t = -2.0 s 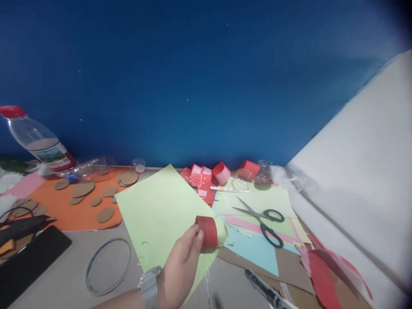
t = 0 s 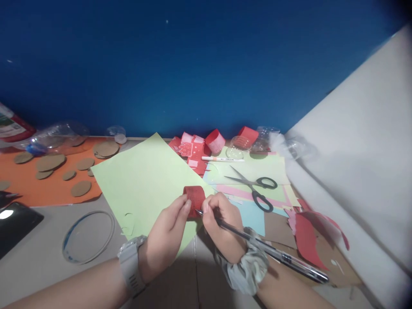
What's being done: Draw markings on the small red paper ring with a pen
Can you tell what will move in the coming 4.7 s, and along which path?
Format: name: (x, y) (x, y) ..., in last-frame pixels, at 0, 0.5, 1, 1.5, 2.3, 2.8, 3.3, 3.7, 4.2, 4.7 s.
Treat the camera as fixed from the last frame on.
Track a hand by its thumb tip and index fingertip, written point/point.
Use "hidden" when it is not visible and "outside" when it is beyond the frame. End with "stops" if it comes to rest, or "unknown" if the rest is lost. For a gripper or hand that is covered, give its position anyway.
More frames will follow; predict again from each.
red paper ring with green paper insert: (194, 200) (195, 200) (195, 200) (195, 200) (195, 201) (193, 196) (194, 193) (199, 200) (199, 193) (187, 195)
black pen: (261, 244) (261, 243) (262, 242) (262, 245) (265, 252) (264, 240) (263, 226) (250, 238) (234, 245) (225, 248)
left hand: (193, 200)/(203, 200) (192, 199)/(202, 200) (192, 199)/(202, 201) (192, 200)/(203, 199) (192, 199)/(202, 200) (188, 195)/(199, 191) (189, 200)/(197, 194) (193, 213)/(208, 207) (189, 215)/(197, 199) (186, 203)/(196, 201)

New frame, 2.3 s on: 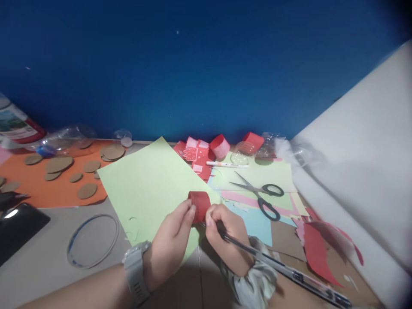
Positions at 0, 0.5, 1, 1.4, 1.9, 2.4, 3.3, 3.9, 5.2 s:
red paper ring with green paper insert: (200, 206) (198, 202) (199, 198) (204, 205) (204, 198) (192, 201) (194, 200) (201, 205) (202, 208)
black pen: (274, 264) (273, 250) (273, 236) (258, 247) (241, 254) (233, 257) (241, 255) (270, 260) (274, 243)
left hand: (197, 204)/(207, 206) (194, 200)/(204, 196) (194, 206)/(202, 199) (199, 219)/(214, 213) (195, 221)/(203, 204) (191, 208)/(201, 206) (194, 203)/(200, 201) (201, 216)/(207, 227) (201, 216)/(206, 225)

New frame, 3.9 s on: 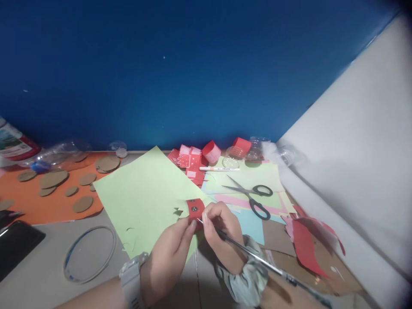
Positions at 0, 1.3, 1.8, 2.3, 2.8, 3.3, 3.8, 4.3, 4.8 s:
black pen: (259, 258) (262, 242) (260, 240) (261, 241) (262, 241) (261, 238) (261, 234) (260, 232) (261, 236)

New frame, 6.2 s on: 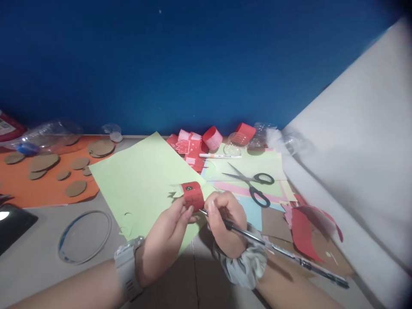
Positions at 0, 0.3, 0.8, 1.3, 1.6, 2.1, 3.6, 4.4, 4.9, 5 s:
black pen: (268, 245) (266, 245) (260, 221) (260, 219) (259, 221) (260, 221) (262, 223) stops
left hand: (195, 205)/(204, 206) (195, 206)/(198, 220) (195, 206)/(201, 204) (195, 207)/(204, 199) (196, 207)/(205, 202) (195, 207)/(202, 210) (195, 206)/(204, 208) (194, 205)/(196, 216) stops
right hand: (208, 204)/(213, 216) (205, 202)/(210, 212) (204, 191)/(210, 205) (202, 192)/(208, 206) (204, 190)/(210, 205) (204, 191)/(210, 205) (201, 197)/(209, 210) (199, 202)/(207, 213) stops

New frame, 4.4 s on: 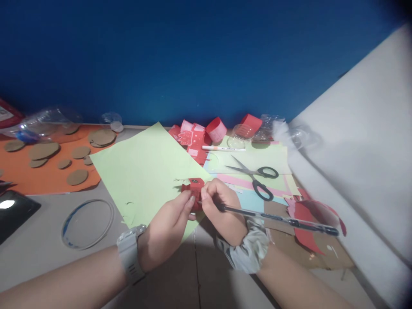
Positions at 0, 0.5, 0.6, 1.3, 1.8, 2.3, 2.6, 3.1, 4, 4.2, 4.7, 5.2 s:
black pen: (267, 217) (268, 216) (268, 216) (268, 223) (267, 224) (268, 226) (268, 228) (268, 232) (273, 239) (269, 230) (266, 227) (267, 225)
left hand: (196, 196)/(199, 207) (196, 196)/(198, 209) (196, 196)/(198, 208) (196, 196)/(199, 209) (196, 196)/(198, 208) (196, 195)/(197, 210) (196, 195)/(196, 209) (195, 195)/(198, 209) (196, 193)/(202, 207) (196, 193)/(201, 207) (197, 194)/(206, 203) (197, 193)/(201, 208)

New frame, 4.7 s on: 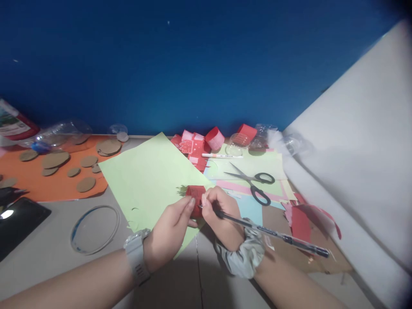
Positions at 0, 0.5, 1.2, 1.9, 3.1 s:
black pen: (263, 229) (263, 227) (264, 233) (264, 234) (267, 237)
left hand: (199, 199)/(207, 208) (198, 199)/(202, 213) (198, 199)/(201, 214) stops

